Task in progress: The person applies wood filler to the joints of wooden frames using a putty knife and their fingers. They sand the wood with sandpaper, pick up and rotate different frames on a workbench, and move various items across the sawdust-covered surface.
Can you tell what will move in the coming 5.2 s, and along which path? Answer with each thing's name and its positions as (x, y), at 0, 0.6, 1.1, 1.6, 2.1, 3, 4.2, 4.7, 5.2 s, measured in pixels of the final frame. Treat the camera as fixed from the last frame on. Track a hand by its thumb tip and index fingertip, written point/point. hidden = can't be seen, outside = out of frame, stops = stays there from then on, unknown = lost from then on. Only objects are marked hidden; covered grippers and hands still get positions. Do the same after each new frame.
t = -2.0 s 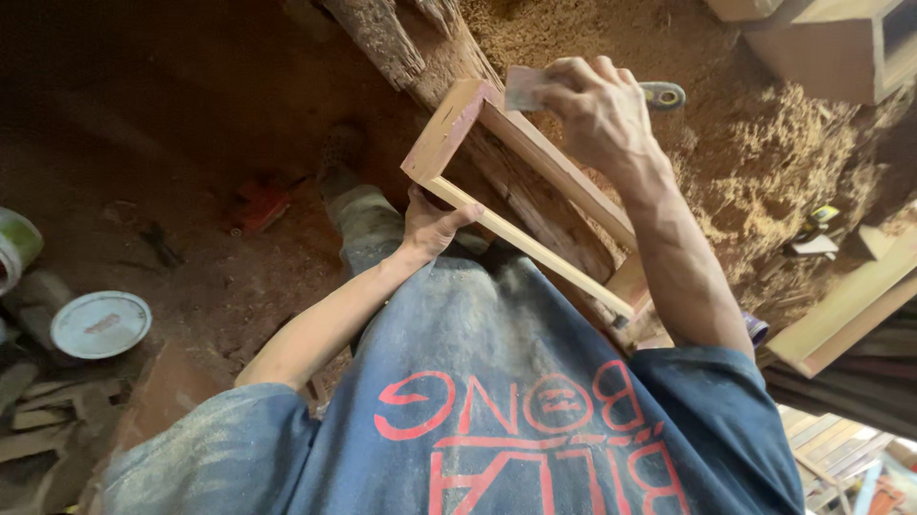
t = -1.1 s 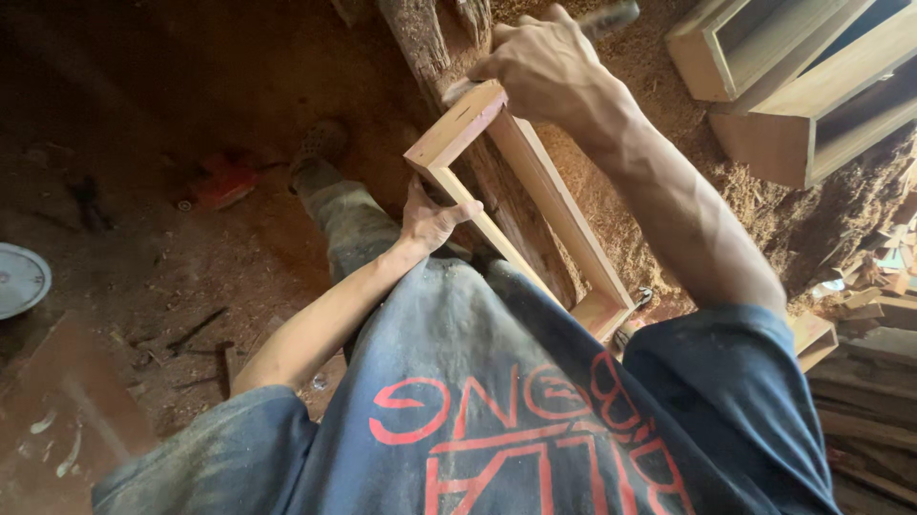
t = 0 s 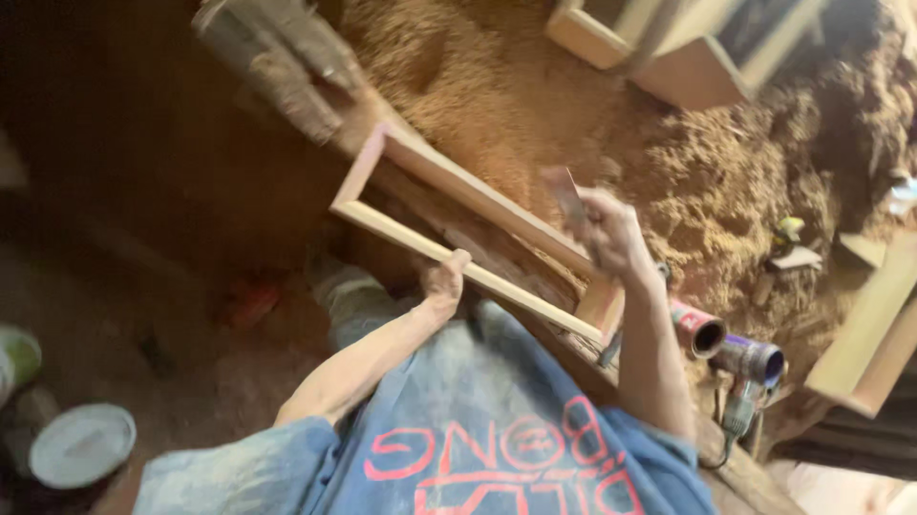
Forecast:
wooden frame with pink filler: (480, 236) (596, 167) (507, 315) (492, 287) (477, 291) stops
putty knife: (587, 222) (628, 422) (560, 445) (550, 433) (546, 414) (556, 433) (658, 475) (640, 460) (599, 475)
left hand: (465, 249)/(440, 239) (617, 149)/(600, 58) (546, 301)/(560, 293) (530, 295)/(525, 293) (527, 291)/(522, 290) (530, 293)/(534, 291) (531, 293)/(535, 292) (544, 292)/(539, 289) (536, 289)/(539, 287)
right hand: (573, 218)/(565, 196) (642, 413)/(635, 399) (555, 436)/(569, 428) (543, 418)/(568, 424) (538, 398)/(563, 405) (546, 434)/(561, 419) (632, 460)/(625, 435) (599, 451)/(589, 400) (596, 460)/(586, 424)

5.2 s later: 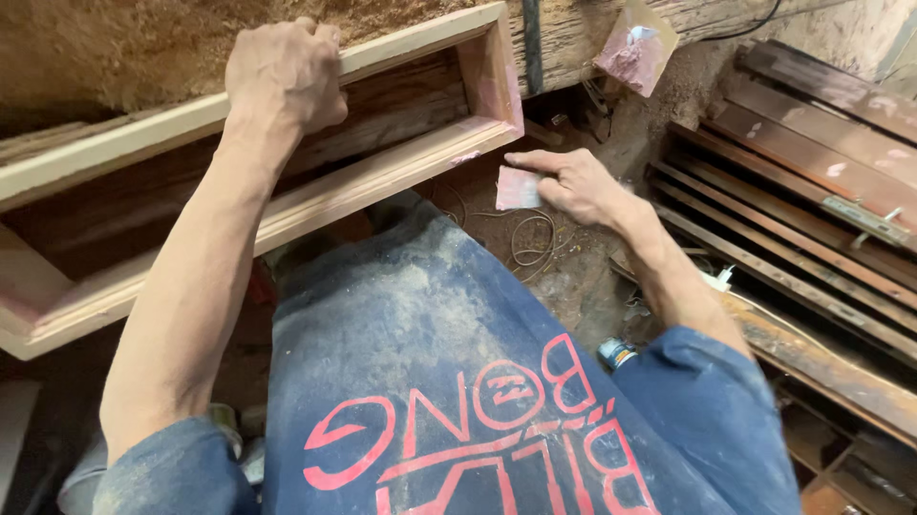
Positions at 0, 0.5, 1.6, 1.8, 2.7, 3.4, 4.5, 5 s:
wooden frame with pink filler: (258, 169) (282, 153) (298, 174) (296, 180) (283, 155) (291, 149) (259, 176) (235, 181)
putty knife: (559, 193) (539, 181) (545, 176) (546, 168) (513, 184) (474, 221) (608, 62) (585, 49)
left hand: (309, 67)/(313, 57) (334, 85)/(339, 57) (357, 123)/(340, 84) (355, 128)/(334, 89) (342, 103)/(327, 64) (336, 100)/(323, 55) (313, 104)/(314, 106) (300, 112)/(285, 114)
right hand: (546, 182)/(515, 150) (527, 185)/(531, 150) (522, 181)/(521, 153) (535, 180)/(534, 153) (502, 163)/(510, 149) (468, 194)/(486, 181) (577, 86)/(558, 73) (571, 43)/(548, 26)

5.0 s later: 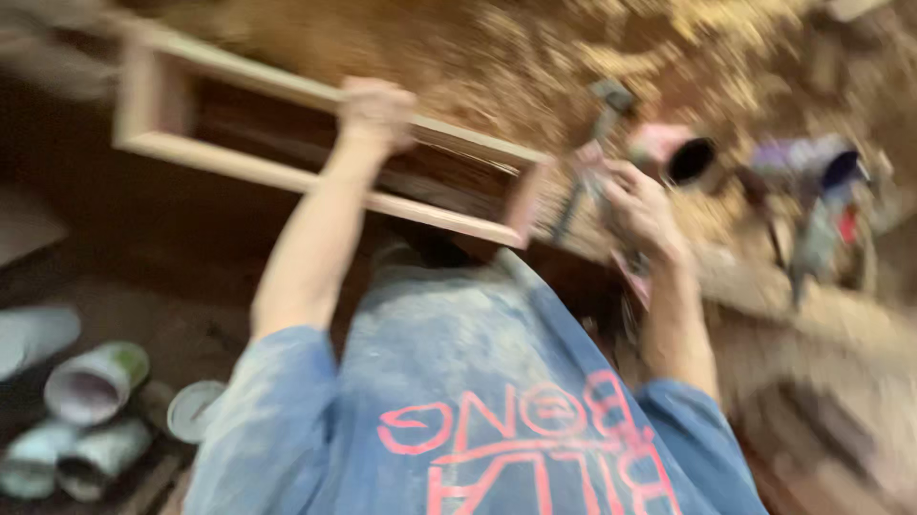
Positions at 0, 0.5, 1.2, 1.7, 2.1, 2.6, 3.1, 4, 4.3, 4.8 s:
wooden frame with pink filler: (330, 140) (346, 134) (330, 140) (325, 142) (327, 133) (328, 131) (364, 144) (499, 208) (499, 208) (414, 162)
putty knife: (613, 193) (599, 176) (549, 256) (553, 254) (538, 249) (541, 269) (683, 334) (703, 321) (724, 325) (550, 272)
small square board with pink filler: (635, 272) (635, 272) (635, 272) (635, 272) (635, 272) (635, 272) (635, 272) (676, 283) (668, 293) (679, 266)
left hand: (402, 128)/(392, 123) (382, 119)/(398, 101) (343, 111)/(362, 102) (345, 122)/(357, 99) (359, 118)/(366, 98) (364, 117)/(367, 97) (406, 127)/(435, 89) (651, 268)/(675, 246) (636, 271)/(667, 251) (442, 168)/(470, 117)
right hand: (604, 182)/(595, 167) (600, 172)/(600, 145) (551, 249)/(545, 228) (551, 255)/(536, 239) (540, 247)/(526, 237) (546, 253)/(534, 243) (675, 330)/(684, 322) (682, 321)/(684, 308) (714, 327)/(714, 310) (556, 258)/(543, 235)

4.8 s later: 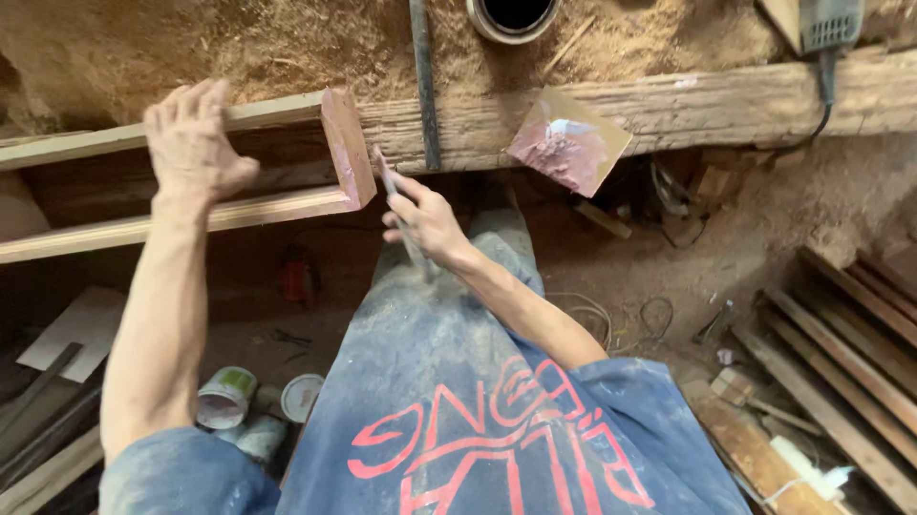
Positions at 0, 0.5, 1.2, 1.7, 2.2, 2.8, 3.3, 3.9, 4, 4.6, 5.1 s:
wooden frame with pink filler: (179, 175) (187, 158) (189, 150) (157, 161) (120, 212) (247, 158) outside hidden hidden hidden hidden
putty knife: (401, 215) (394, 171) (419, 186) (416, 181) (488, 222) (496, 195) (728, 155) outside outside outside outside
left hand: (242, 155)/(221, 88) (197, 118)/(216, 114) (198, 115)/(211, 105) (210, 110)/(216, 105) (266, 128)/(234, 93) (169, 71)/(137, 51) outside unknown
right hand: (389, 199)/(380, 174) (395, 185)/(382, 157) (405, 180)/(395, 167) (398, 163)/(392, 155) (481, 203)/(468, 199) (485, 175)/(479, 166) (724, 146)/(737, 108) outside outside outside outside

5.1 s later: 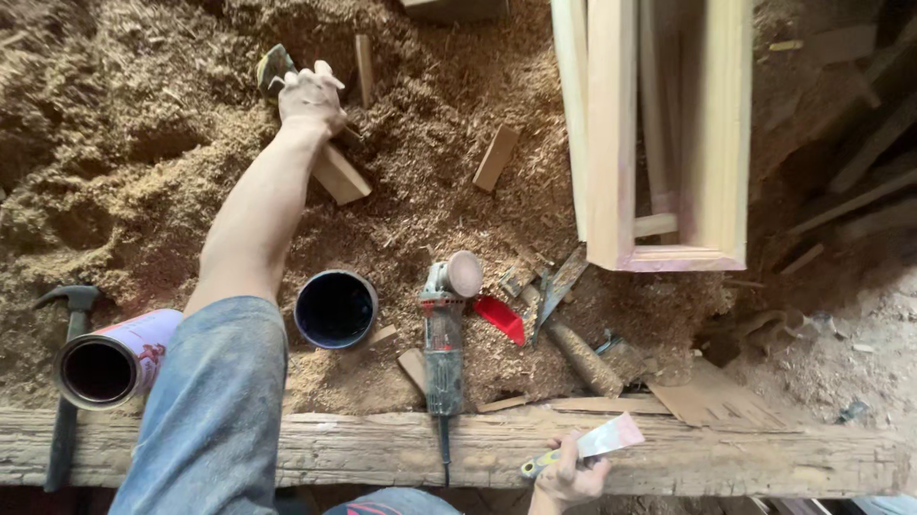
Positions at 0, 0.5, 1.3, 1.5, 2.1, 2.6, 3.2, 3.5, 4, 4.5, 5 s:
putty knife: (580, 448) (574, 458) (545, 495) (532, 384) (520, 360) (526, 337) (512, 335) (435, 310) (0, 213) outside outside
wooden marking gauge: (322, 112) (32, 167) hidden hidden hidden hidden (10, 291) stops
yellow and black tape measure: (275, 69) (275, 69) (244, 157) (262, 155) (232, 186) (54, 232) stops
small wooden block: (340, 175) (340, 175) (340, 175) (340, 175) (340, 175) (343, 195) (249, 159) (180, 142) stops
hand saw with wooden handle: (559, 326) (559, 326) (559, 326) (559, 326) (541, 374) (545, 357) (528, 354) (453, 305) (58, 218) outside outside
red plastic scoop: (500, 319) (500, 319) (500, 319) (500, 319) (477, 372) (507, 361) (504, 371) (480, 336) (196, 219) (100, 234) (132, 243)
left hand: (346, 109)/(314, 78) (85, 138)/(56, 130) (244, 177)/(244, 159) (246, 192)/(238, 169) (241, 203)/(212, 155) (307, 198)/(313, 173) (243, 183)/(213, 159) (28, 211)/(30, 218) outside outside outside
right hand: (576, 435)/(584, 436) (564, 446)/(579, 447) (532, 473)/(541, 478) (511, 381)/(530, 388) (492, 365)/(528, 353) (506, 343)/(536, 334) (492, 351)/(511, 321) (408, 330)/(431, 297) (9, 250)/(39, 228) outside outside

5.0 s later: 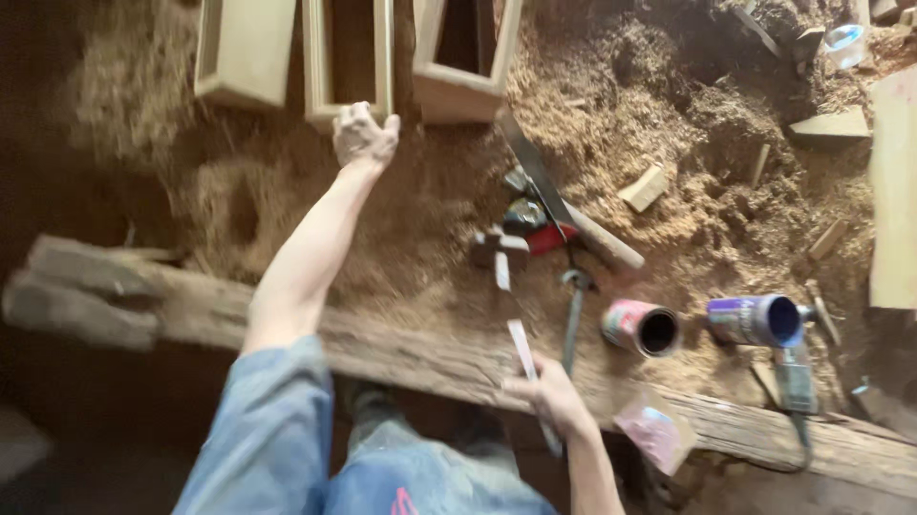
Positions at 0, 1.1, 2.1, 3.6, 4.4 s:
putty knife: (533, 383) (477, 439) outside (511, 501) (485, 450)
plain wooden frame: (350, 57) (297, 296) (334, 374) (375, 323) (393, 335)
left hand: (395, 123)/(368, 113) (219, 421)/(212, 408) (321, 420)/(320, 422) (385, 392)/(449, 353) (392, 396)/(450, 349)
right hand: (503, 384)/(513, 375) (448, 434)/(463, 421) (466, 507)/(471, 507) (514, 496)/(501, 479) (472, 450)/(485, 436)

